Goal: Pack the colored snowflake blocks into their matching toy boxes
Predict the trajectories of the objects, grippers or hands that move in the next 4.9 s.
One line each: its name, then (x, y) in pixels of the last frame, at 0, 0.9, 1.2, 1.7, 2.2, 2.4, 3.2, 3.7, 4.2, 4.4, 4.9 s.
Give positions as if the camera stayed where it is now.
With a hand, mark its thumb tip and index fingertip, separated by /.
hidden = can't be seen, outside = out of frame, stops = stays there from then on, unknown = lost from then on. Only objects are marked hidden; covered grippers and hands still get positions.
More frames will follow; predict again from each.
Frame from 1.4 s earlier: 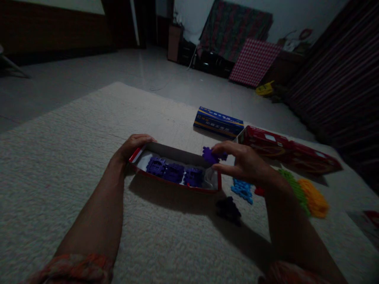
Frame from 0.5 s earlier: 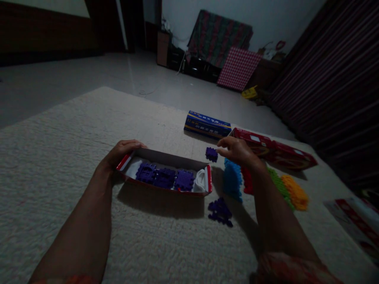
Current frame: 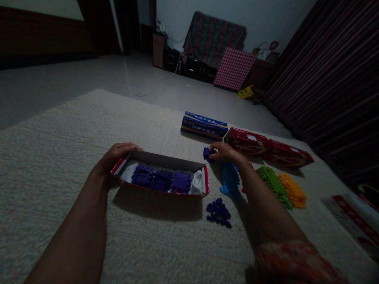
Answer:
purple square snowflake block: (209, 152) (180, 172) (161, 174) (145, 171) (160, 175) (161, 176) stops
purple square snowflake block: hidden (202, 155) (202, 155) (202, 155) (202, 155) (202, 155) (210, 154) (209, 151) (143, 167) (138, 171) (141, 174)
right hand: (211, 156)/(209, 153) (184, 181)/(184, 173) (165, 184)/(165, 176) (149, 179)/(152, 171) (164, 184)/(166, 176) (167, 183)/(168, 175) (213, 157)/(208, 151) (209, 152)/(209, 148) (146, 176)/(146, 169) (140, 178)/(143, 172) (187, 146)/(187, 145)

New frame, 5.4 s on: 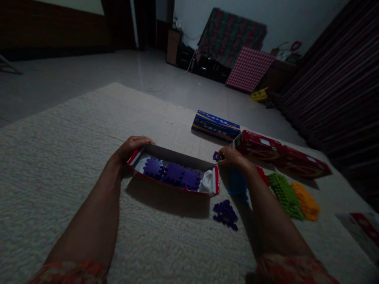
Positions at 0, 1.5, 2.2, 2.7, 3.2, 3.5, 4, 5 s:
purple hollow square block: (219, 156) (174, 176) stops
purple triangular snowflake block: (226, 213) (226, 213) (223, 212) (222, 190) (190, 176) (169, 170) (156, 165) (155, 167)
right hand: (220, 162)/(218, 159) (233, 207)/(228, 198) (230, 219)/(222, 212) (227, 190)/(222, 186) (195, 174)/(190, 172) (171, 166)/(170, 166) (160, 162)/(162, 160) (232, 215)/(224, 207)

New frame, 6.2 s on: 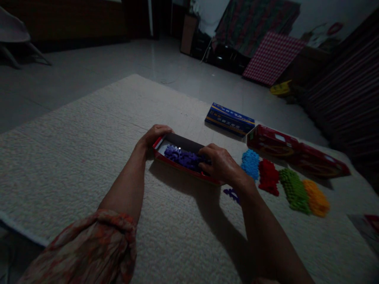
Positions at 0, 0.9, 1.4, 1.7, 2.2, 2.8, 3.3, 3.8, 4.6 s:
purple triangular snowflake block: (198, 160) (181, 155) stops
purple triangular snowflake block: (232, 195) (232, 195) (232, 195) (233, 194) (247, 186) (236, 197) (232, 166) (205, 165) (207, 167)
left hand: (172, 131)/(173, 135) (172, 131)/(173, 135) (173, 132)/(174, 136) (173, 132)/(174, 135) (173, 132)/(173, 135) (173, 131)/(174, 135) (172, 131)/(173, 135) (172, 131)/(174, 135) (168, 124)/(170, 123)
right hand: (201, 164)/(197, 156) (185, 153)/(186, 148) (239, 190)/(236, 184) (237, 199)/(230, 194) (247, 185)/(246, 179) (240, 202)/(236, 199) (235, 175)/(232, 167) (206, 169)/(203, 162) (235, 159)/(235, 163)

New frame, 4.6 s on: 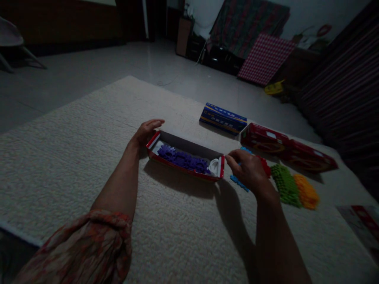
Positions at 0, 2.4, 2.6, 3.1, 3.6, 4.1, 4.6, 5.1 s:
red and yellow-green carton: (185, 156) (196, 172) (196, 170) (193, 174) (193, 175) (195, 176) stops
left hand: (162, 124)/(164, 123) (166, 146)/(167, 136) (166, 149)/(166, 140) (161, 148)/(161, 145) (156, 146)/(159, 140) (166, 151)/(167, 145) (162, 162)/(166, 146) (159, 169)/(165, 157)
right hand: (226, 156)/(227, 160) (239, 165)/(230, 155) (236, 167)/(232, 159) (234, 175)/(230, 172) (226, 185)/(224, 170) (227, 183)/(224, 170) (229, 181)/(224, 169) (228, 187)/(225, 173)

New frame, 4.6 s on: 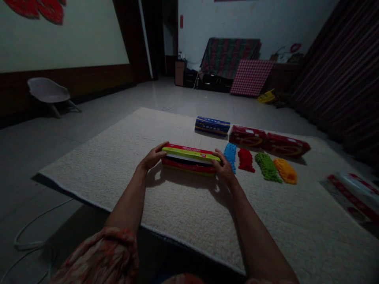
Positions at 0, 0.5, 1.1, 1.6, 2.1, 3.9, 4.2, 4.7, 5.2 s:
red and yellow-green carton: (190, 159) (190, 160) (189, 159) (188, 159) (189, 159) (174, 122) (176, 120) stops
left hand: (167, 152)/(170, 144) (166, 156)/(169, 150) (169, 153)/(169, 151) (169, 155)/(173, 149) (178, 159)/(178, 150) (179, 125)/(179, 118) (181, 122)/(182, 116) (180, 118)/(181, 115) (199, 124)/(205, 112)
right hand: (212, 159)/(210, 154) (211, 163)/(211, 156) (212, 162)/(208, 159) (207, 163)/(203, 160) (203, 162)/(202, 158) (206, 155)/(203, 151) stops

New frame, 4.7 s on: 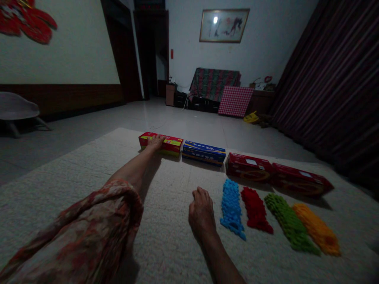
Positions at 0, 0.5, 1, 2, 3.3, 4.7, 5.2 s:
blue carton: (204, 152) (204, 152) (206, 154) (200, 222) (195, 228) (194, 221) (193, 226)
left hand: (162, 144)/(165, 139) (186, 152)/(194, 137) (203, 156)/(206, 143) (180, 226)/(192, 201) (175, 234)/(183, 199) (167, 193)/(171, 180) (165, 197)/(170, 198)
right hand: (196, 202)/(190, 192) (196, 202)/(190, 192) (196, 204)/(190, 193) (223, 226)/(220, 212) (219, 247)/(211, 234) (227, 208)/(229, 194) (225, 232)/(226, 225)

